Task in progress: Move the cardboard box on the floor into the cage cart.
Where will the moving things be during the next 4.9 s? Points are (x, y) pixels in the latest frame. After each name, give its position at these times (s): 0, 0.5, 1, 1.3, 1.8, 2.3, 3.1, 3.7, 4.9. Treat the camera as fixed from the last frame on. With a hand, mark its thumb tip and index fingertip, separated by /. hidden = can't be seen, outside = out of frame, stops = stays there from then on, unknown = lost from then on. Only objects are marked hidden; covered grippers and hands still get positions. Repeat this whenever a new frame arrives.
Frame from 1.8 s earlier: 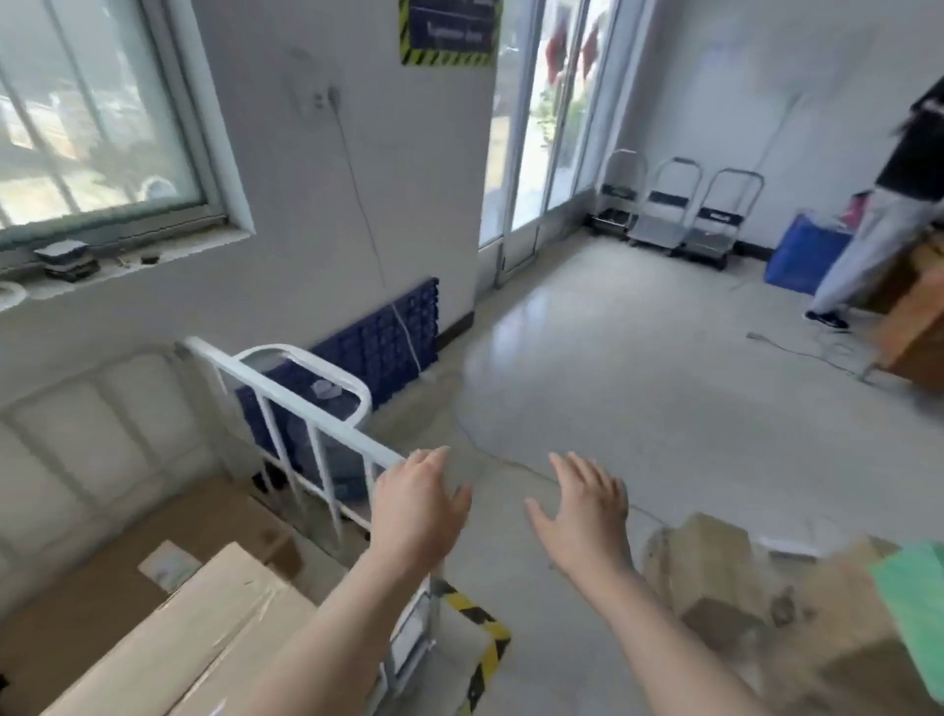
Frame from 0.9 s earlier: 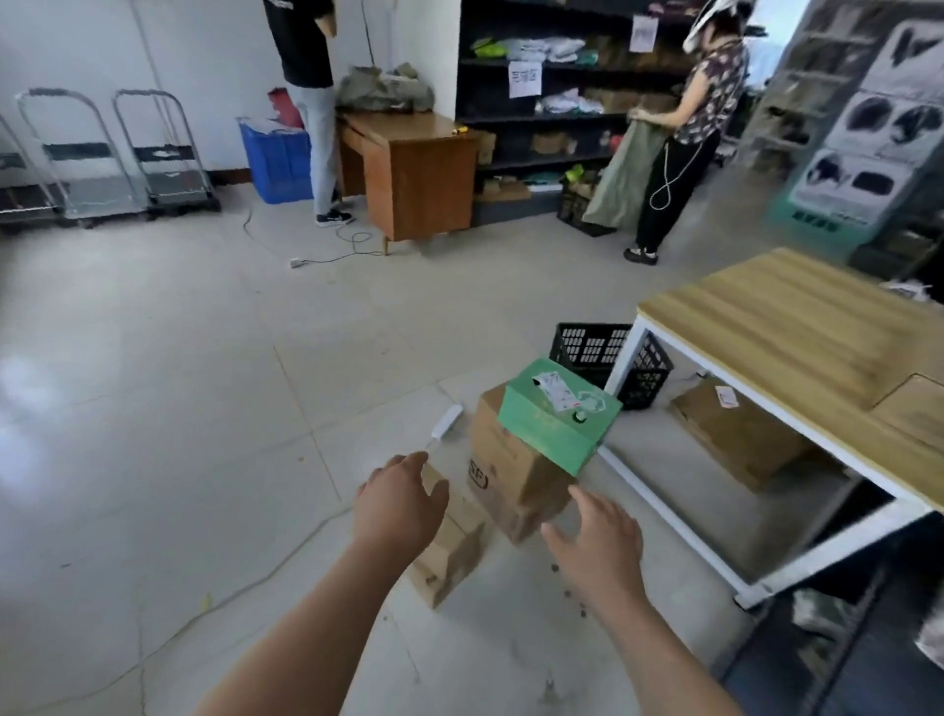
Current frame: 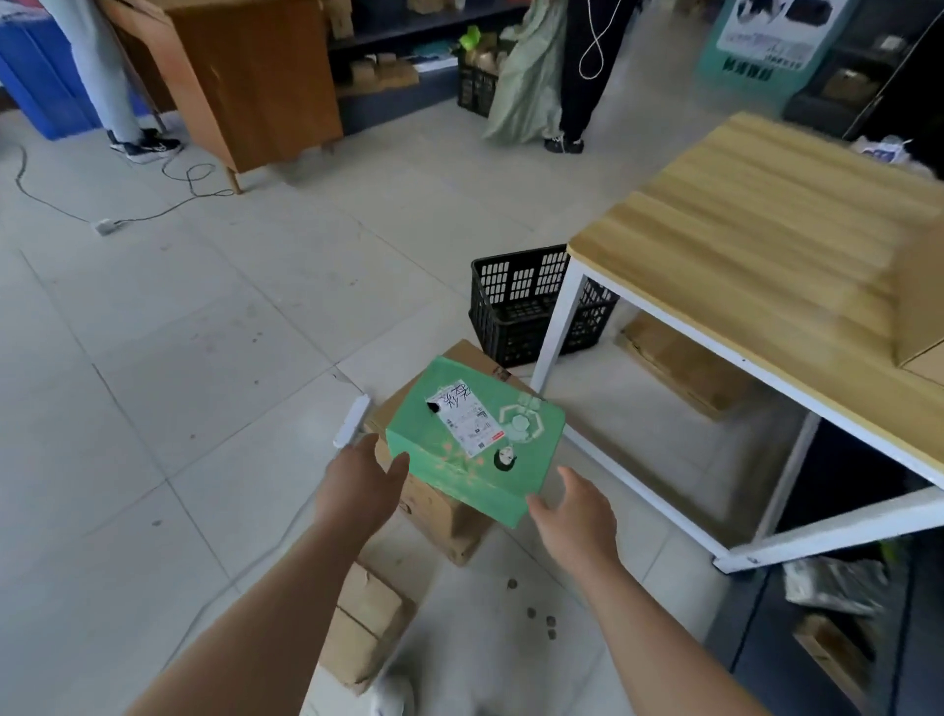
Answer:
green printed box: (475, 438) (480, 434) (601, 536) (595, 594) (552, 613) (548, 619) (515, 603) stops
large cardboard box with pink tape: (432, 450) (432, 450) (432, 450) (432, 450) (432, 450) (432, 450) (432, 450) (476, 444) (316, 412)
left hand: (403, 448)/(371, 430) (429, 419)/(407, 414) (555, 522)/(521, 494) (558, 584)/(526, 558) (517, 618)/(493, 596) (517, 606)/(503, 586) (443, 424)/(422, 396) (417, 426)/(386, 408) (212, 511)/(103, 555)
right hand: (533, 490)/(558, 469) (507, 461)/(548, 456) (635, 572)/(670, 579) (623, 629)/(656, 642) (574, 648)/(598, 653) (563, 625)/(586, 620) (485, 455)/(519, 443) (455, 462)/(505, 458) (347, 455)/(408, 375)

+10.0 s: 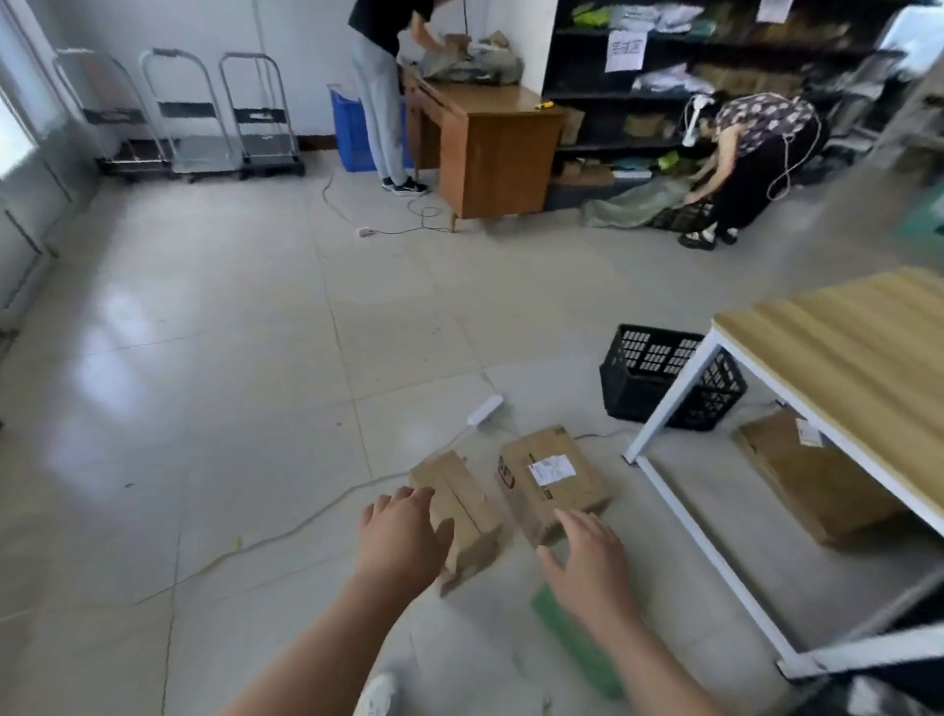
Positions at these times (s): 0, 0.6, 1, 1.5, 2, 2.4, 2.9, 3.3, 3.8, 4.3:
SF cardboard box with QR code and black print: (550, 480) (550, 480) (550, 480) (550, 480) (557, 479) (566, 439) (525, 323) (368, 277) outside hidden
left hand: (453, 509)/(435, 482) (534, 414)/(527, 398) (558, 405)/(547, 392) (540, 449)/(522, 429) (536, 472)/(516, 444) (549, 428)/(519, 405) (506, 327)/(453, 322) (354, 301)/(271, 339) outside unknown
right hand: (540, 536)/(554, 500) (609, 470)/(630, 463) (619, 457)/(633, 457) (566, 494)/(584, 499) (553, 501)/(577, 520) (573, 456)/(600, 469) (553, 339)/(586, 332) (421, 276)/(443, 249) outside unknown

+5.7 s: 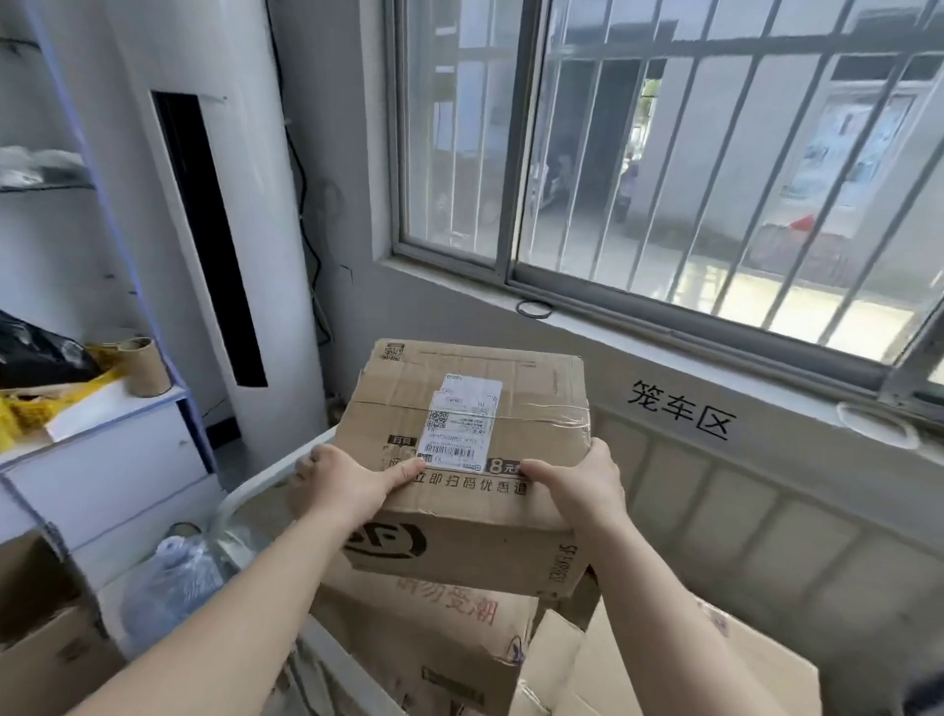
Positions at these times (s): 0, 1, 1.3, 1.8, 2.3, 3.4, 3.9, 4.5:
SF cardboard box with QR code and black print: (465, 450) (522, 470) (668, 533) (729, 605) (516, 474) (463, 480) (463, 480) hidden
left hand: (427, 458)/(329, 458) (446, 435)/(375, 415) (595, 492)/(511, 451) (699, 577)/(585, 503) (470, 456)/(385, 428) (407, 422)/(396, 387) outside/(752, 703) unknown
right hand: (518, 458)/(572, 446) (525, 456)/(579, 468) (698, 538)/(765, 566) (840, 664)/(917, 699) (557, 485)/(616, 503) (470, 451)/(511, 443) outside unknown

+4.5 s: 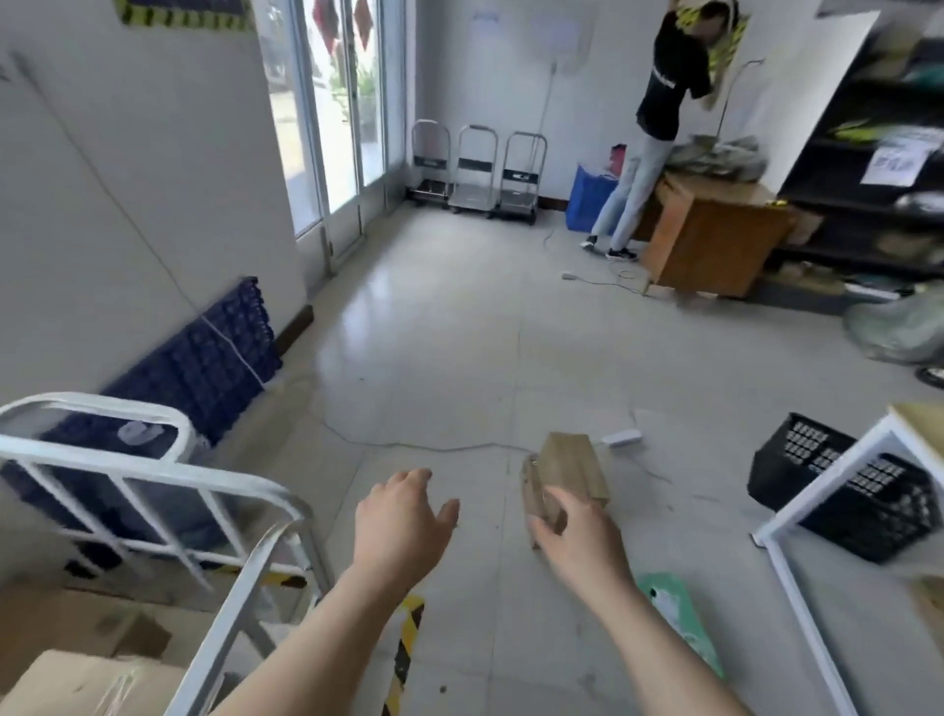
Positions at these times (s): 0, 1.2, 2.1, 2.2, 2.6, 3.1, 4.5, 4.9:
small plain cardboard box: (572, 472) (572, 472) (578, 486) (593, 499) (685, 565) (693, 605) stops
SF cardboard box with clear tape: (534, 502) (534, 502) (534, 502) (534, 502) (534, 502) (534, 502) (570, 473) (566, 392)
left hand: (456, 488)/(427, 460) (583, 401)/(568, 396) (583, 455)/(570, 443) (596, 465)/(582, 451) (667, 528)/(670, 505) (657, 564)/(643, 554) (554, 463)/(532, 447) (547, 387)/(513, 379)
right hand: (529, 516)/(543, 488) (633, 447)/(647, 456) (603, 487)/(627, 506) (617, 496)/(643, 517) (693, 567)/(726, 587) (671, 617)/(694, 635) (578, 486)/(614, 502) (581, 403)/(619, 408)

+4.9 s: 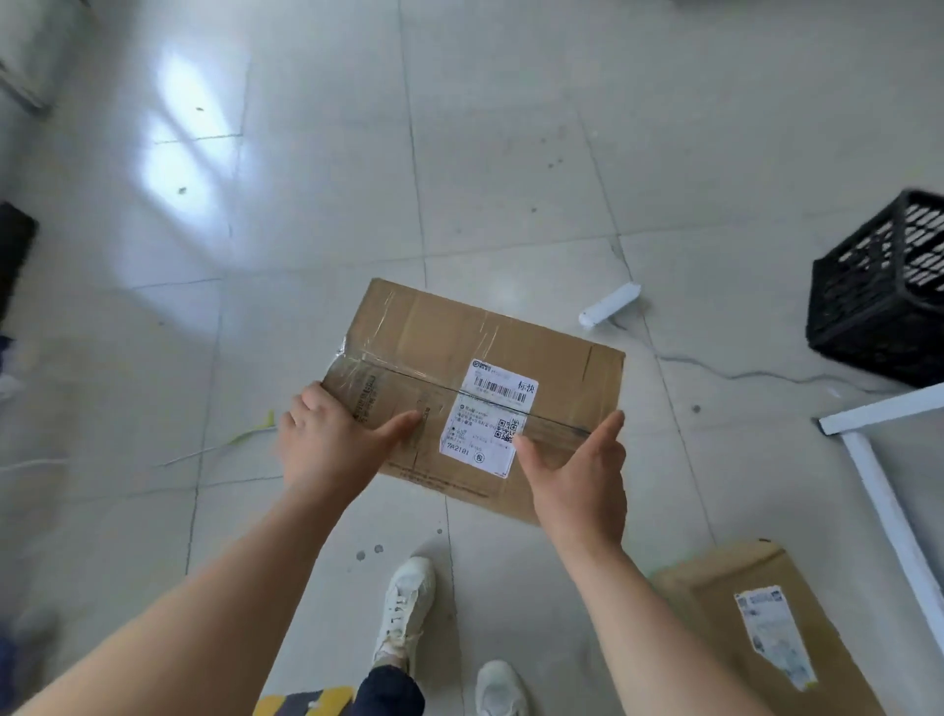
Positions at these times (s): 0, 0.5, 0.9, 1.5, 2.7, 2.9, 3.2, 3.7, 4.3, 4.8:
SF cardboard box with clear tape: (472, 399) outside hidden hidden hidden hidden hidden hidden hidden hidden

